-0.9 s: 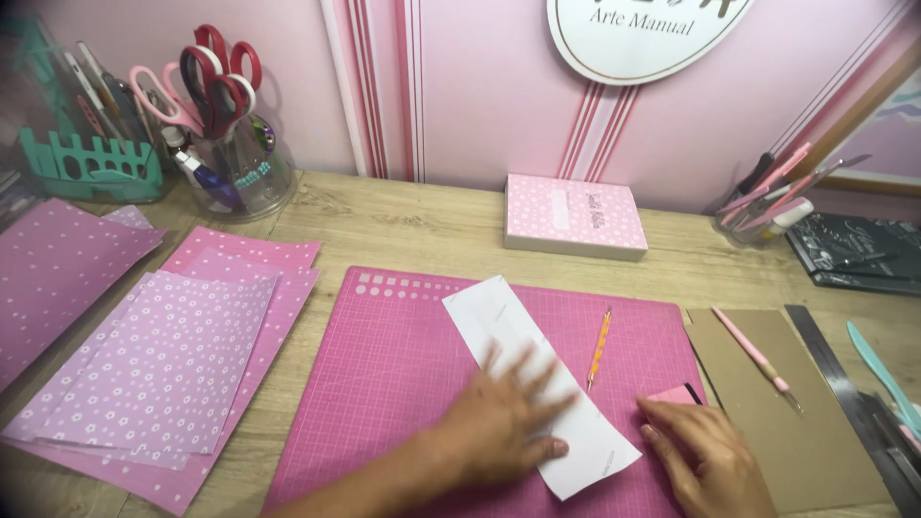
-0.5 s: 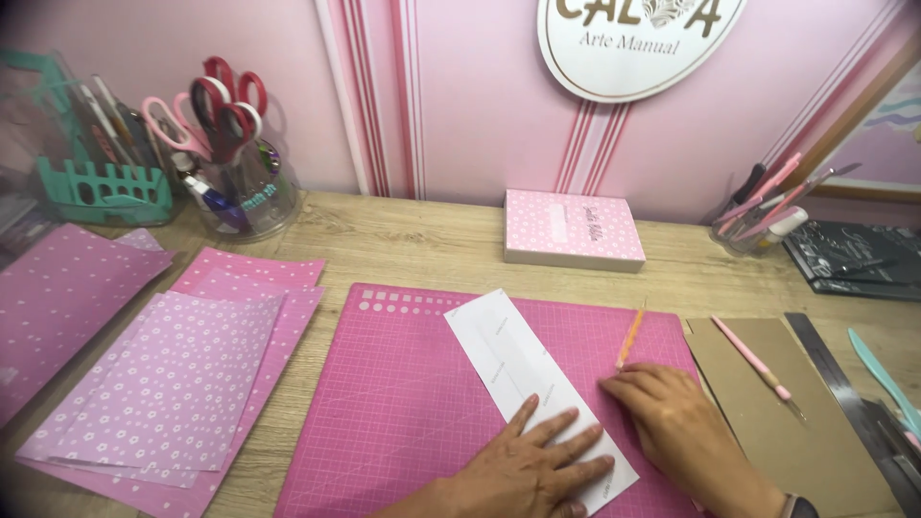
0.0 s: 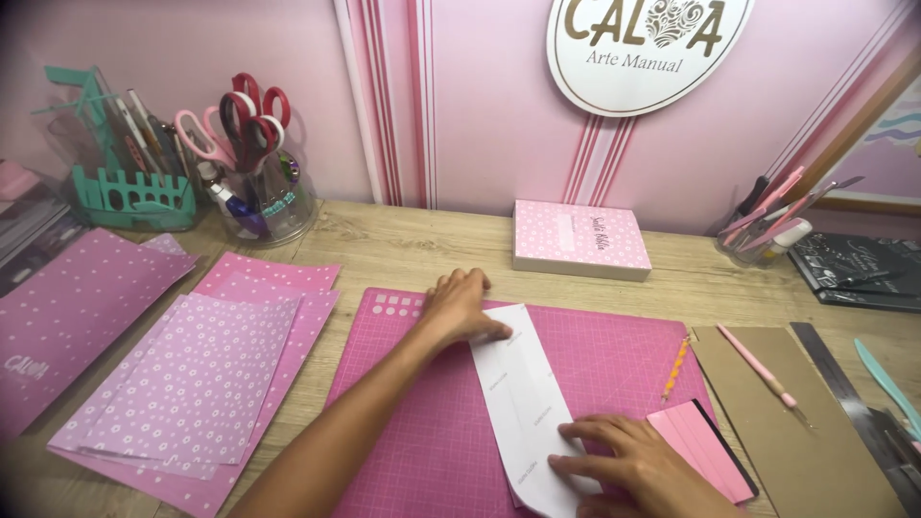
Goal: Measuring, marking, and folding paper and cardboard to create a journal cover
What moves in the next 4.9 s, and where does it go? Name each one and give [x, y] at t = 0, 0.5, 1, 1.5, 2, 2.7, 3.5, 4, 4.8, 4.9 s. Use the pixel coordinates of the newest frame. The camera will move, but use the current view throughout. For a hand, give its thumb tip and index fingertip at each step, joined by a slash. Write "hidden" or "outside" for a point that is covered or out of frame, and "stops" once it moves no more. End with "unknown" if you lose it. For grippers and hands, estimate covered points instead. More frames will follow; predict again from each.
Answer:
white adhesive paper strip: [527, 410] [536, 400] [543, 385] [533, 412] [539, 411] [531, 403] [517, 399] [517, 399] [519, 390] [519, 390]
pink weeding hook tool: [761, 373] [761, 373] [761, 373] [761, 373] [761, 373] [740, 419] [668, 495] [695, 498] [700, 494] [703, 497]
left hand: [510, 333]/[488, 289] [534, 315]/[526, 303] [531, 466]/[546, 444] outside/[563, 473] [570, 495]/[565, 487] [561, 475]/[576, 466] [531, 401]/[514, 325] [515, 370]/[516, 331] [584, 465]/[581, 469] [587, 467]/[588, 466]
right hand: [576, 508]/[552, 466] [541, 500]/[545, 508] [583, 369]/[572, 337] [585, 453]/[573, 415] [662, 465]/[651, 444] [699, 424]/[702, 420] [610, 477]/[604, 452] [626, 474]/[623, 458] [631, 471]/[634, 467] [631, 472]/[634, 470]

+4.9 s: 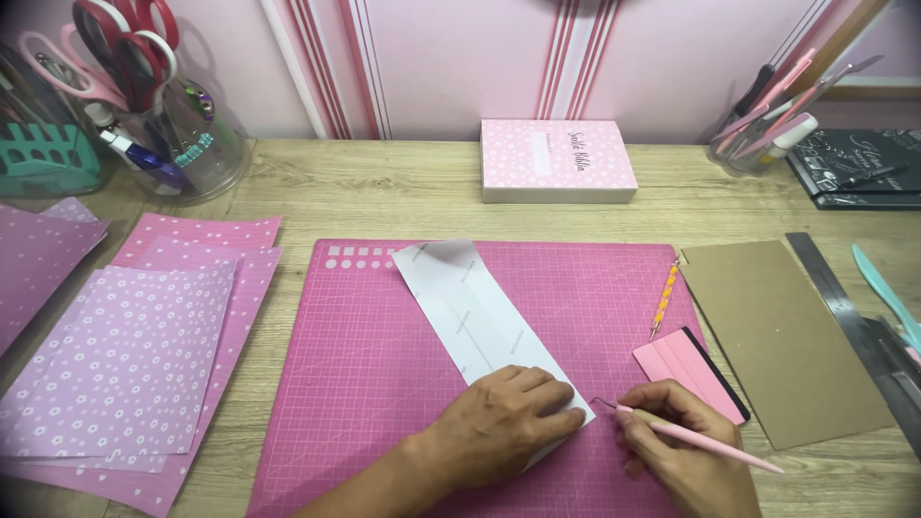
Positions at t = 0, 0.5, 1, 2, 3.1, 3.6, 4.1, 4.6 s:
white adhesive paper strip: [491, 342] [492, 341] [494, 341] [494, 340] [497, 354] [483, 347] [484, 344] [474, 335]
pink weeding hook tool: [694, 437] [694, 437] [697, 437] [702, 436] [723, 355] [715, 363] stops
left hand: [568, 420]/[570, 418] [566, 423]/[583, 410] [565, 421]/[581, 410] [564, 414]/[577, 408] [558, 391]/[550, 379] [558, 398]/[528, 385] [512, 348]/[503, 336] [528, 427]/[518, 421]
right hand: [616, 414]/[619, 410] [618, 416]/[620, 413] [618, 416]/[621, 412] [620, 417]/[623, 417] [707, 368]/[717, 357] [563, 412]/[550, 392] [551, 454]/[551, 424] [560, 426]/[544, 410]

